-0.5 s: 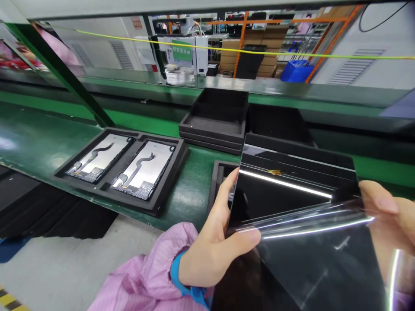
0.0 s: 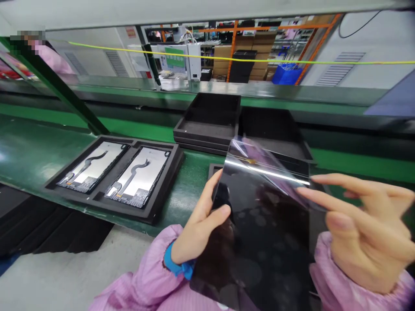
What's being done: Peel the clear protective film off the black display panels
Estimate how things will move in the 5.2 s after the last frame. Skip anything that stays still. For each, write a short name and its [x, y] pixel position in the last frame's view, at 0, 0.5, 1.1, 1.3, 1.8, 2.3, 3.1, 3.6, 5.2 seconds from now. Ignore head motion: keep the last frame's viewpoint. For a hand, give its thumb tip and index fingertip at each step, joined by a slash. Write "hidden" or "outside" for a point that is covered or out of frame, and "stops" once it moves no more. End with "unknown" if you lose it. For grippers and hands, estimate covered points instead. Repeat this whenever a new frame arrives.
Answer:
black display panel: [259, 229] [234, 216] [234, 208] [237, 205] [270, 206] [269, 205] [255, 206] [252, 209] [279, 226]
left hand: [230, 203]/[224, 168] [194, 198]/[195, 173] [195, 178]/[197, 162] [195, 177]/[193, 159] [209, 168]/[209, 146] [210, 168]/[211, 151] [214, 180]/[217, 163] [234, 205]/[219, 168] [239, 226]/[225, 174]
right hand: [325, 211]/[306, 183] outside/[264, 299] [263, 194]/[277, 202] [266, 163]/[277, 177] [293, 148]/[298, 159] [285, 147]/[291, 157] [282, 151]/[292, 164] [283, 159]/[279, 152] unknown

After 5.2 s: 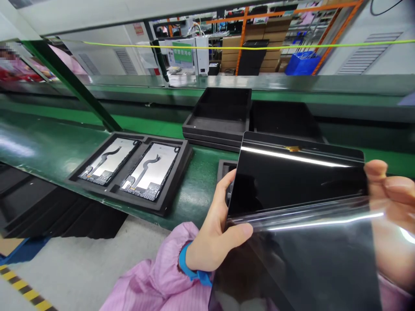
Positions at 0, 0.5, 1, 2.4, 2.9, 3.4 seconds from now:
black display panel: hidden hidden hidden [244, 208] [110, 166] [99, 158]
black display panel: [298, 225] [268, 209] [251, 199] [309, 211] [169, 184] [137, 170]
black foam tray: [225, 169] [225, 169] [225, 169] [271, 213] [140, 179] [121, 166]

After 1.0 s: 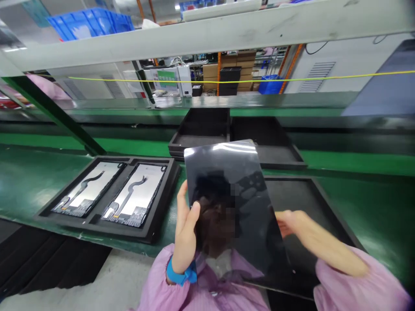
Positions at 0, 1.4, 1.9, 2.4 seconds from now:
black display panel: hidden [231, 222] [89, 195] [77, 186]
black display panel: [233, 212] [286, 216] [153, 207] [119, 195]
black foam tray: [295, 203] [254, 224] [118, 206] [100, 193]
left hand: [196, 202]/[188, 181] [201, 242]/[201, 213] outside/[21, 206] [27, 197]/[46, 191]

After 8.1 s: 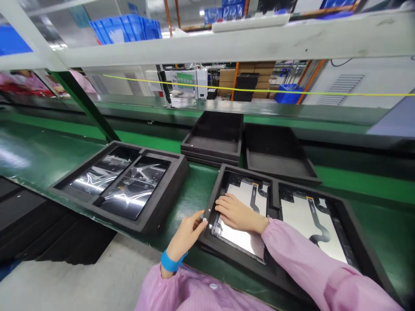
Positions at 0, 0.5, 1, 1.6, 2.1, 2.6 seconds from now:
black display panel: [241, 214] [244, 215] [255, 179] [236, 211] [260, 226] [249, 223]
left hand: [207, 220]/[208, 212] [200, 219]/[203, 209] [216, 220]/[233, 188] [209, 190]/[219, 192] [243, 215]/[237, 190] [232, 215]/[228, 190]
right hand: [220, 216]/[217, 212] [215, 206]/[222, 207] [227, 163]/[235, 173] [252, 181]/[248, 177] [275, 165]/[266, 166] [306, 185]/[291, 180]

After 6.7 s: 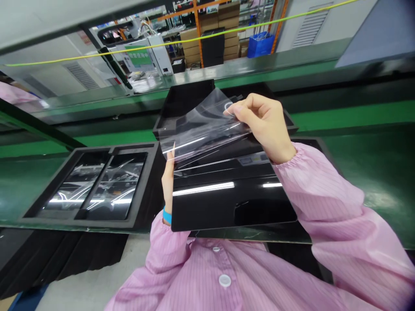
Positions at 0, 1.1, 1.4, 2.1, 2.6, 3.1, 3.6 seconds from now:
black display panel: [227, 168] [227, 173] [227, 175] [92, 149] [112, 174] [114, 184] [115, 183]
black display panel: hidden hidden hidden [213, 183] [213, 183] [211, 176] [272, 145]
right hand: [233, 108]/[242, 121] [264, 98]/[269, 118] [266, 99]/[271, 117] [226, 147]/[227, 151] [211, 200]/[201, 201] [198, 194]/[211, 195] [299, 81]/[272, 111]

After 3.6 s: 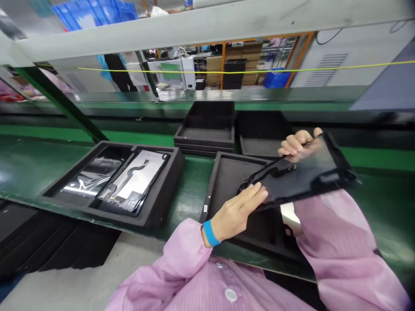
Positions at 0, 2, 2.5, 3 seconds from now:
black display panel: [302, 171] [274, 182] [275, 184] [265, 188]
right hand: [327, 121]/[297, 141] [259, 272]/[243, 263] [274, 276]/[267, 268] [267, 156]/[284, 172]

